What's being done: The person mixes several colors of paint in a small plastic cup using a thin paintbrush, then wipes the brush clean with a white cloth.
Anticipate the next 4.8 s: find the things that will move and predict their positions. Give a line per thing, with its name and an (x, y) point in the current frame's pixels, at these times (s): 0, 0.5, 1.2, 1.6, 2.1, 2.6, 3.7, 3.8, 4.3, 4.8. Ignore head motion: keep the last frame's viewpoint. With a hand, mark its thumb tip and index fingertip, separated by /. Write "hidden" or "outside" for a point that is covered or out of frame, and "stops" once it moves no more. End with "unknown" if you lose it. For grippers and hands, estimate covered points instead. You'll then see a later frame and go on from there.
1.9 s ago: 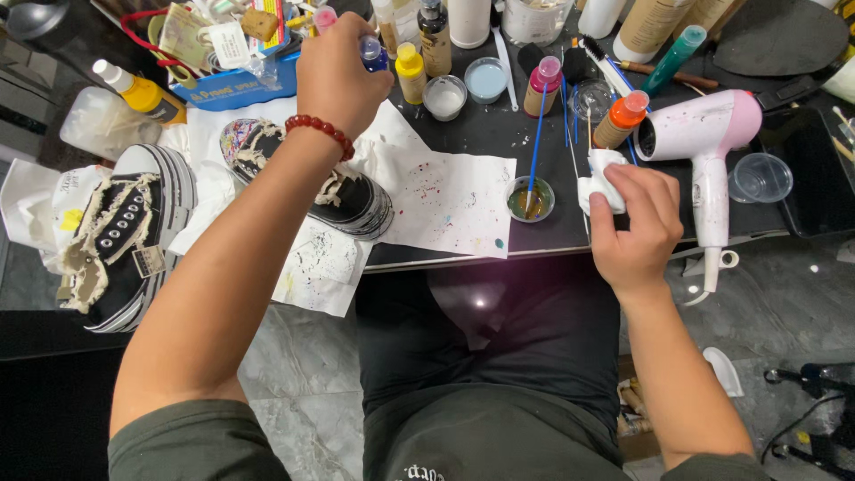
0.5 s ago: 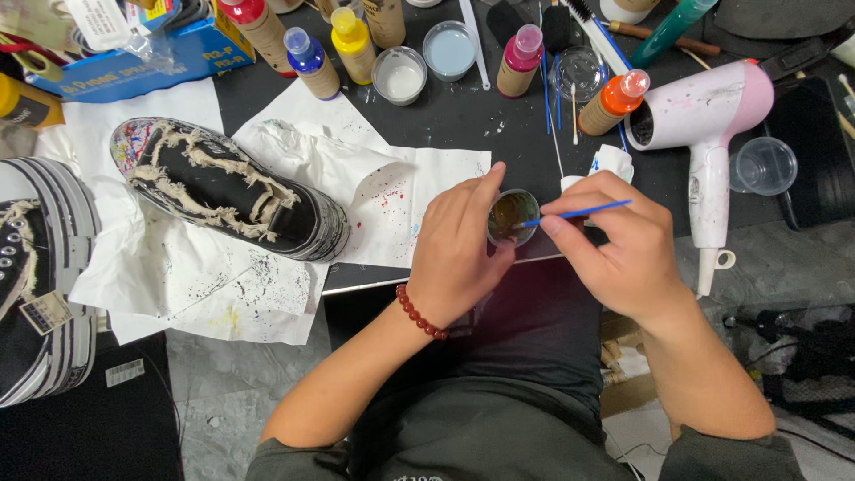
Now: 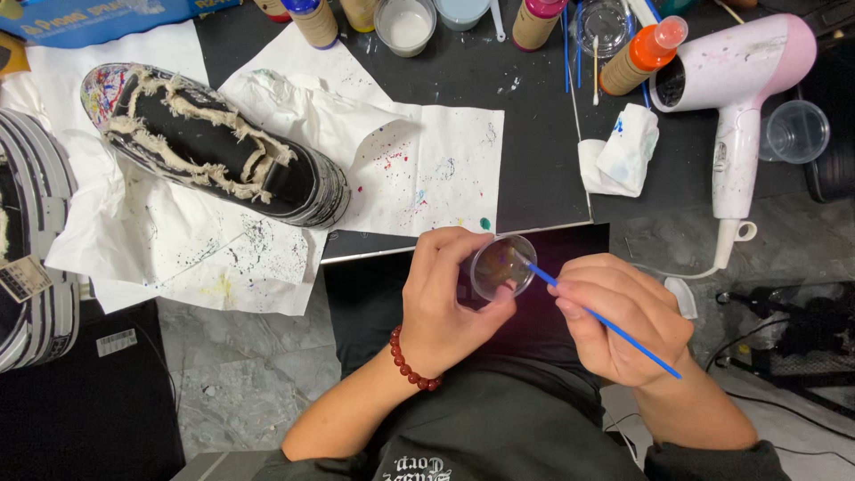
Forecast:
small clear plastic cup of olive-brown paint: (502, 267) (487, 305) (477, 319) (474, 319) (473, 320) (471, 321) (473, 329) stops
thin blue-handled paintbrush: (594, 314) (571, 362) (558, 347) (546, 347) (532, 359) (540, 352) (541, 349) (542, 375) (542, 371) (528, 385)
left hand: (501, 285)/(483, 239) (493, 319)/(468, 280) (487, 329)/(454, 296) (486, 330)/(450, 295) (484, 330)/(448, 296) (478, 339)/(454, 296) (476, 349)/(458, 300) stops
right hand: (554, 296)/(565, 284) (533, 336)/(542, 328) (517, 335)/(527, 331) (513, 336)/(519, 334) (508, 333)/(513, 334) (502, 340)/(508, 337) (507, 344)/(513, 342) (504, 350)/(514, 345) (502, 351)/(509, 347) (496, 361)/(505, 357)

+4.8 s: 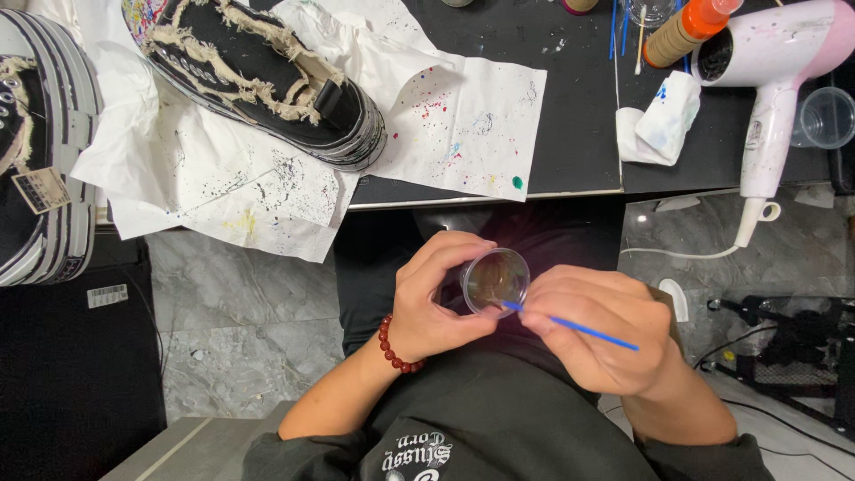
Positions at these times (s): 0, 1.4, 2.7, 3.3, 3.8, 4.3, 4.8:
small clear plastic cup of olive-brown paint: (494, 282) (490, 280) (484, 271) (482, 275) (478, 269) (482, 275) (484, 274)
thin blue-handled paintbrush: (565, 323) (580, 313) (560, 311) (550, 306) (576, 297) (588, 291) (560, 314)
left hand: (495, 306)/(486, 246) (495, 307)/(483, 244) (495, 295)/(474, 241) (494, 294)/(471, 241) (492, 290)/(468, 241) (493, 297)/(472, 241) (492, 296)/(476, 240)
right hand: (529, 302)/(541, 296) (534, 295)/(540, 286) (518, 289)/(528, 286) (518, 284)/(522, 283) (534, 290)/(533, 286) (556, 283)/(548, 276) (526, 291)/(527, 283)

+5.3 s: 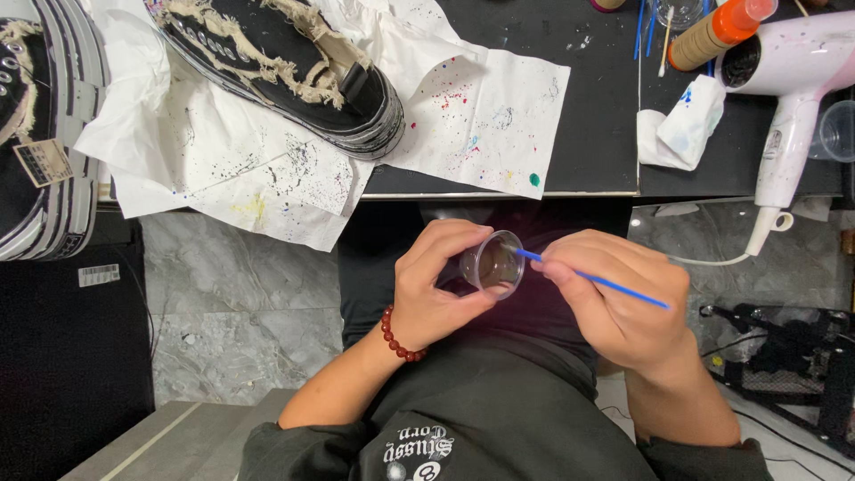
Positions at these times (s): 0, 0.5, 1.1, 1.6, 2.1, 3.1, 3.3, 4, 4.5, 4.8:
thin blue-handled paintbrush: (584, 275) (574, 303) (575, 295) (577, 282) (567, 311) (581, 286) (576, 284) (591, 300) (606, 280) (606, 296)
right hand: (549, 278)/(545, 276) (551, 278)/(549, 278) (541, 278)/(544, 273) (536, 278)/(539, 274) (538, 281)/(538, 278) (540, 281)/(543, 277) (540, 274)/(543, 270) (553, 277)/(554, 277) (581, 276)/(564, 265) (578, 293)/(567, 278)

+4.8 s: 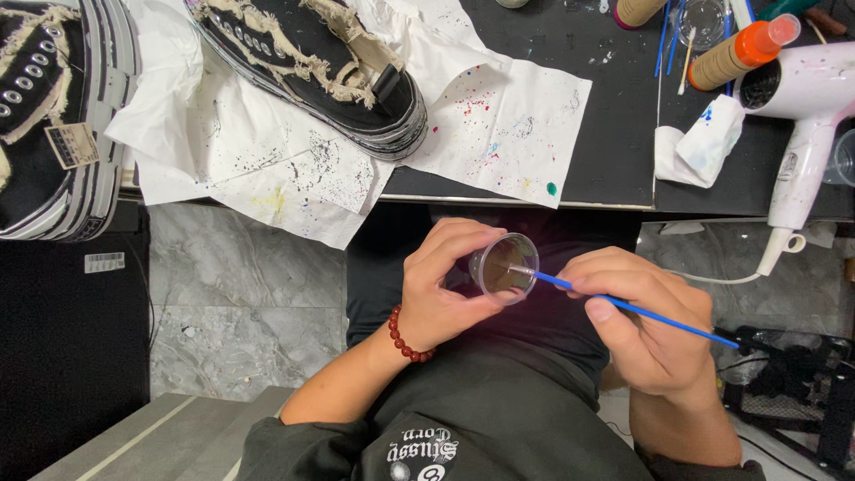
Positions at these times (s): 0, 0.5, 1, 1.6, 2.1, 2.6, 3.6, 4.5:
small clear plastic cup of olive-brown paint: (505, 267) (504, 265) (497, 263) (501, 268) (491, 258) (499, 239) (503, 229) (500, 232)
thin blue-handled paintbrush: (620, 303) (636, 311) (656, 313) (655, 277) (717, 244) (622, 163) (670, 186) (663, 200)
left hand: (513, 289)/(497, 232) (512, 302)/(497, 227) (505, 300)/(492, 225) (511, 301)/(495, 229) (503, 287)/(483, 221) (516, 257)/(484, 204) (522, 245)/(485, 197) (517, 252)/(483, 198)
right hand: (592, 298)/(581, 283) (615, 307)/(600, 290) (639, 309)/(624, 292) (647, 270)/(627, 262) (731, 237)/(707, 228) (605, 149)/(602, 144) (663, 177)/(655, 174) (652, 186)/(642, 186)

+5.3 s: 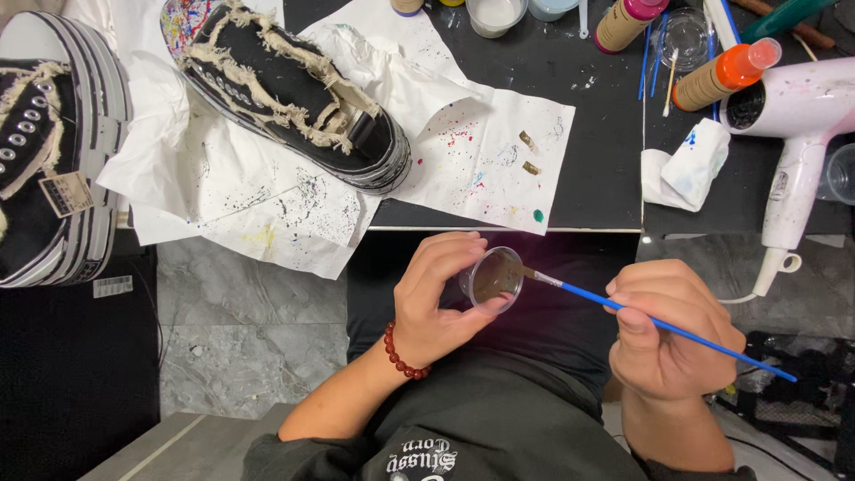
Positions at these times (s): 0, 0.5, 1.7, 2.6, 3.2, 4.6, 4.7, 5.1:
small clear plastic cup of olive-brown paint: (493, 279) (495, 292) (498, 298) (497, 298) (500, 296) (604, 154) (607, 146) (629, 139)
thin blue-handled paintbrush: (657, 323) (633, 341) (608, 339) (655, 276) (636, 319) (799, 232) (789, 233) (772, 261)
left hand: (505, 294)/(480, 249) (510, 307)/(482, 263) (513, 315)/(487, 267) (514, 314)/(488, 266) (515, 314)/(489, 262) (605, 186)/(594, 96) (599, 177)/(599, 83) (585, 173)/(592, 93)
right hand: (619, 293)/(624, 288) (588, 319)/(600, 306) (565, 319)/(573, 311) (653, 267)/(628, 288) (596, 291)/(594, 294) (833, 303)/(782, 294) (819, 298)/(774, 295) (802, 304)/(776, 288)

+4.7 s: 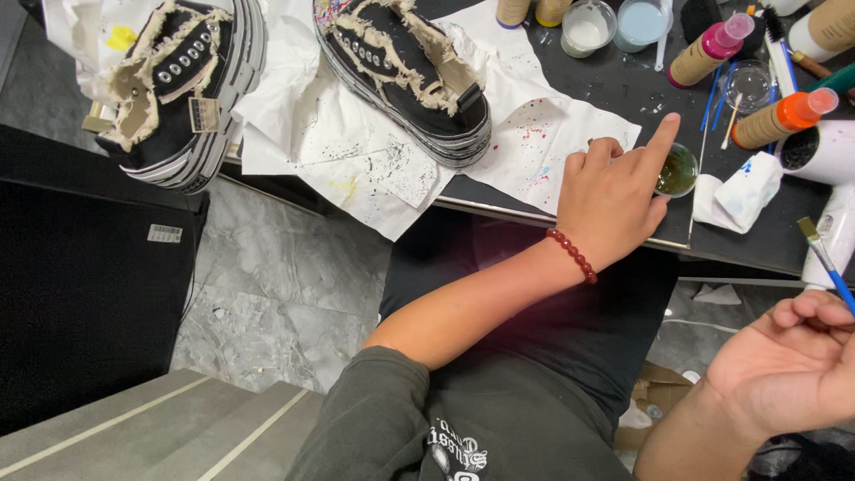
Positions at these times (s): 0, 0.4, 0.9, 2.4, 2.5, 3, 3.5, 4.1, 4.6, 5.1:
small clear plastic cup of olive-brown paint: (673, 171) (695, 163) stops
thin blue-handled paintbrush: (836, 278) (819, 296) (795, 299) (675, 283) (663, 272) (555, 241) (466, 203) (468, 190) (477, 181) (438, 188)
black frayed sneaker with paint-splattered toe: (402, 75) (402, 75) (423, 64) outside outside (401, 31) (382, 37) stops
left hand: (659, 202)/(674, 117) (648, 194)/(669, 121) (367, 72)/(412, 40) outside outside (364, 40)/(359, 26) (452, 212)/(448, 174) (454, 211)/(439, 165) (453, 230)/(442, 192) (409, 207)/(403, 164)
right hand: outside/(818, 335) (848, 337)/(821, 323) (818, 321)/(791, 314) (622, 380)/(688, 272) (618, 359)/(664, 264) (566, 258)/(568, 231) (479, 214)/(476, 197) (471, 190)/(471, 182) (477, 182)/(478, 177) (437, 187)/(439, 182)

